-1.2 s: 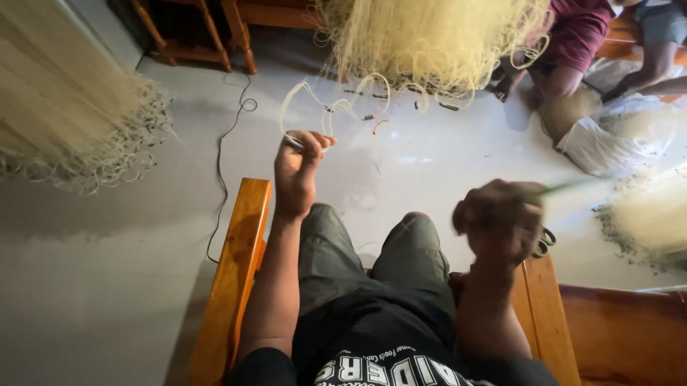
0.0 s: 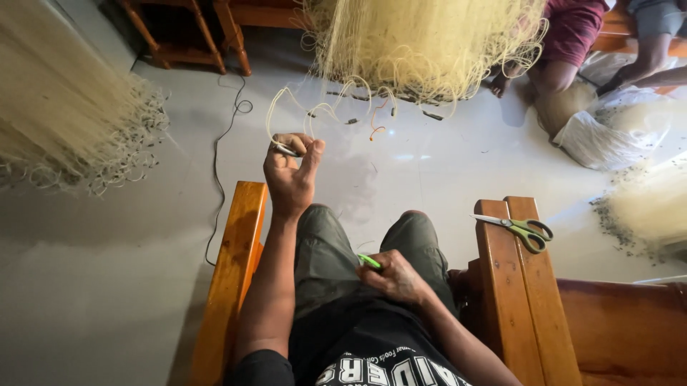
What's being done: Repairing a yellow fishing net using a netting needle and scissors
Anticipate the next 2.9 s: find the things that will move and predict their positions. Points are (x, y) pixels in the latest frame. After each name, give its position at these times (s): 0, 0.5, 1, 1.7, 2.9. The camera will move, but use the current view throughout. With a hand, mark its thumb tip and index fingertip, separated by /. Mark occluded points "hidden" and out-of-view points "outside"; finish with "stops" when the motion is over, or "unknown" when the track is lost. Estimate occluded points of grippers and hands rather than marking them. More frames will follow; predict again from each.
green netting needle: (370, 262) (441, 219) (368, 153) (383, 199) (385, 247)
fishing net edge cord with sinkers: (292, 114) (292, 112) (307, 122) (340, 116) (311, 114)
left hand: (321, 143)/(306, 161) (309, 145)/(308, 156) (311, 152)/(319, 168) (353, 141)/(356, 151) (334, 139)/(318, 152)
right hand: (361, 274)/(371, 282) (426, 235)/(423, 219) (386, 146)/(388, 140) (378, 182)/(373, 178) (384, 254)/(386, 260)

